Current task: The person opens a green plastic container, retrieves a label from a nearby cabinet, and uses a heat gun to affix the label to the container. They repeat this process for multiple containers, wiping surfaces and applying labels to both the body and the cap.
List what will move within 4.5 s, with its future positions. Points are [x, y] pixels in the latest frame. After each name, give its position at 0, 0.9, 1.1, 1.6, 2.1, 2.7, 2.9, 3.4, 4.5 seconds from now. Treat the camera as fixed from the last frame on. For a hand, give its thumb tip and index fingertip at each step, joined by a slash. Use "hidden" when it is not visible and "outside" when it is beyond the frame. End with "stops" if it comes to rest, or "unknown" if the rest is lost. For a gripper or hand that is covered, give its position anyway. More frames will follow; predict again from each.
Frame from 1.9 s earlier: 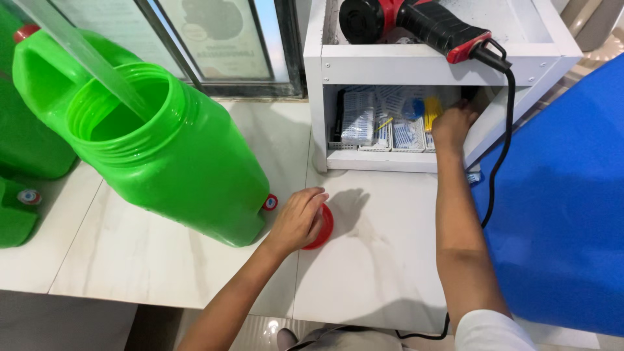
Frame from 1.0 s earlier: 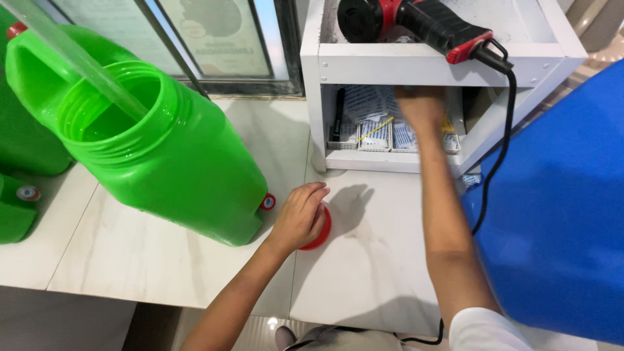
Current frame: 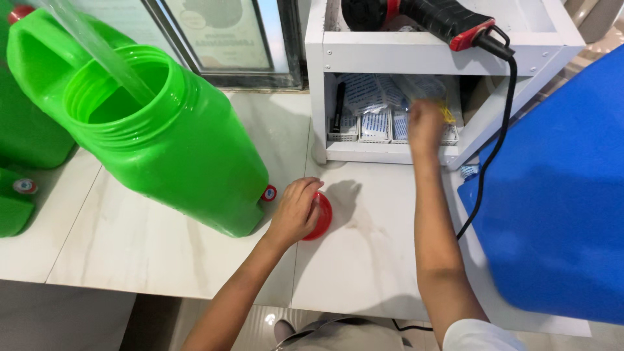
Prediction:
blue-printed plastic seal label: hidden hidden hidden [407, 106] [370, 133] [327, 160] [329, 164] [333, 160] [333, 156]
left hand: [316, 200]/[320, 183] [319, 195]/[324, 176] [322, 201]/[328, 182] [307, 218]/[310, 205] [348, 147]/[350, 141] [323, 165]/[321, 153] [325, 168]/[323, 163] [334, 163]/[332, 162] [322, 157]/[307, 150]
right hand: [415, 102]/[413, 102] [413, 107]/[409, 104] [394, 132]/[395, 122] [409, 97]/[408, 96] [387, 123]/[383, 117] [390, 140]/[390, 129] [361, 168]/[357, 160] [376, 158]/[374, 151] [348, 154]/[340, 147]

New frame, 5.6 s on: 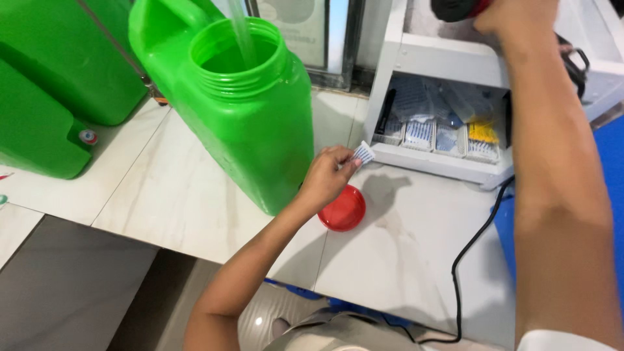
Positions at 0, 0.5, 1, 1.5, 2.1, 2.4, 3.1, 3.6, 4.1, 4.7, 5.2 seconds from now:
red and black heat gun: hidden [558, 175] [369, 154] [127, 45] outside outside outside outside outside outside outside
blue-printed plastic seal label: [363, 153] [203, 136] outside outside outside outside outside outside stops
left hand: [360, 162]/[356, 159] [213, 141]/[208, 140] outside outside outside [227, 1]/outside outside outside outside outside outside

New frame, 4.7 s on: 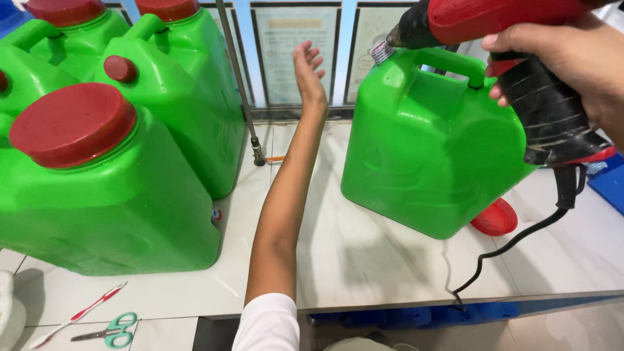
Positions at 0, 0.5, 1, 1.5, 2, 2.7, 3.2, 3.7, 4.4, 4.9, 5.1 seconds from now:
red and black heat gun: [507, 23] [502, 19] [609, 96] outside outside outside outside outside outside outside outside
blue-printed plastic seal label: hidden hidden hidden hidden hidden hidden hidden hidden hidden [507, 130] [498, 146]
left hand: [298, 48]/[310, 38] [261, 69]/[274, 52] [279, 120]/[282, 95] [516, 196]/[518, 188] [502, 138]/[494, 132] [494, 137]/[491, 134] [496, 143]/[489, 144] [550, 150]/[550, 145] [551, 143]/[554, 137] [512, 127]/[502, 135] [498, 144]/[486, 148]
right hand: [489, 48]/[493, 45] [492, 42]/[492, 46] [615, 147]/[579, 132] outside outside outside outside outside outside outside outside

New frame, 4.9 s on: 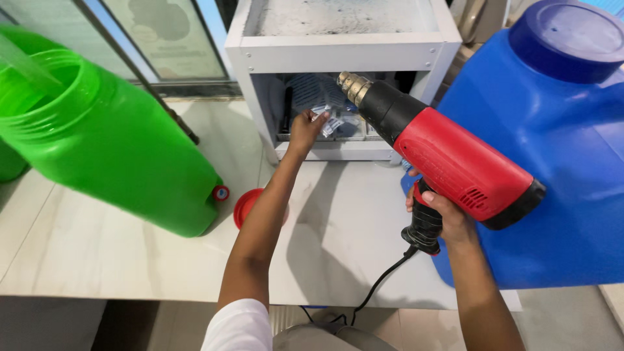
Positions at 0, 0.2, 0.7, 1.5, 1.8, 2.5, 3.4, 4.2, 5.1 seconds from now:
red and black heat gun: [450, 162] [419, 156] [335, 175] [314, 182] [315, 184] [417, 256] [340, 189] [330, 181] [328, 175]
blue-printed plastic seal label: [324, 116] [310, 136] [250, 208] [221, 217] [216, 223] [333, 203] [230, 213] [215, 190] [216, 193]
left hand: [329, 112]/[319, 122] [308, 132]/[300, 137] [251, 200]/[253, 202] [224, 214]/[222, 221] [222, 220]/[217, 224] [322, 190]/[319, 191] [249, 227]/[236, 206] [238, 197]/[237, 190] [239, 195]/[238, 191]
right hand: [426, 196]/[414, 173] [401, 190]/[388, 172] [334, 202]/[323, 188] [316, 211]/[304, 198] [317, 212]/[307, 203] [391, 284]/[386, 280] [336, 222]/[324, 207] [331, 212]/[314, 199] [329, 204]/[313, 200]

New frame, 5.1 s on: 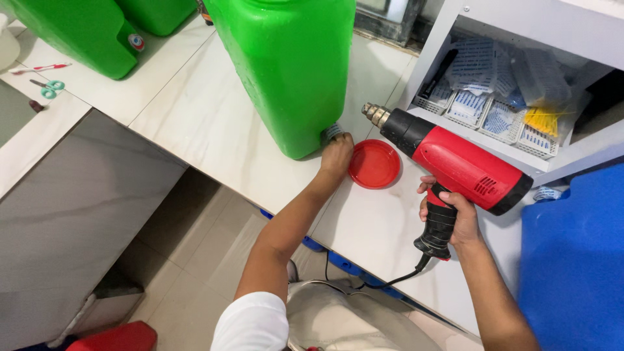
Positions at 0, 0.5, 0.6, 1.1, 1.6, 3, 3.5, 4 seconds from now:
red and black heat gun: [458, 166] [432, 159] [428, 156] [415, 156] [411, 145] [416, 154] outside outside
left hand: [343, 142]/[344, 137] [334, 144]/[324, 136] [329, 138]/[326, 132] [327, 132]/[337, 122] [325, 133]/[335, 124] [280, 159]/[287, 148] [349, 161]/[349, 145] [360, 172]/[366, 165]
right hand: [445, 195]/[425, 182] [421, 183]/[414, 182] [417, 182]/[410, 182] [408, 179]/[402, 181] [405, 167]/[398, 171] [411, 176]/[400, 177] outside outside

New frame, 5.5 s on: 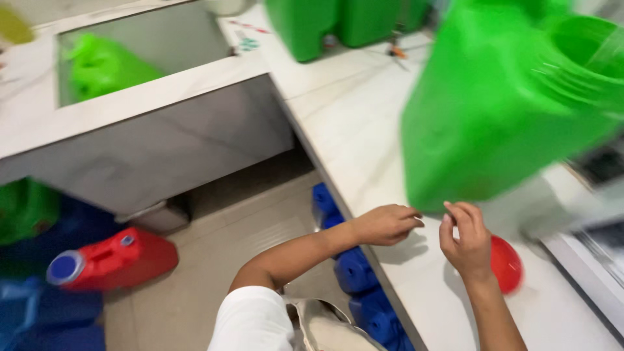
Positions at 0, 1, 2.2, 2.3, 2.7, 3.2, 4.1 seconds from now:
black cloth: hidden outside [239, 106] [276, 121] [487, 78] [485, 55] [454, 138]
left hand: [408, 231]/[422, 226] outside [240, 102]/[245, 91] [287, 139]/[290, 117] [330, 135]/[343, 116] [341, 98]/[353, 84] [380, 111]/[396, 98]
right hand: [447, 215]/[448, 203] [45, 100]/[44, 104] [250, 97]/[245, 100] [285, 122]/[285, 122] [444, 95]/[459, 58] [445, 67]/[461, 43] [433, 133]/[445, 107]

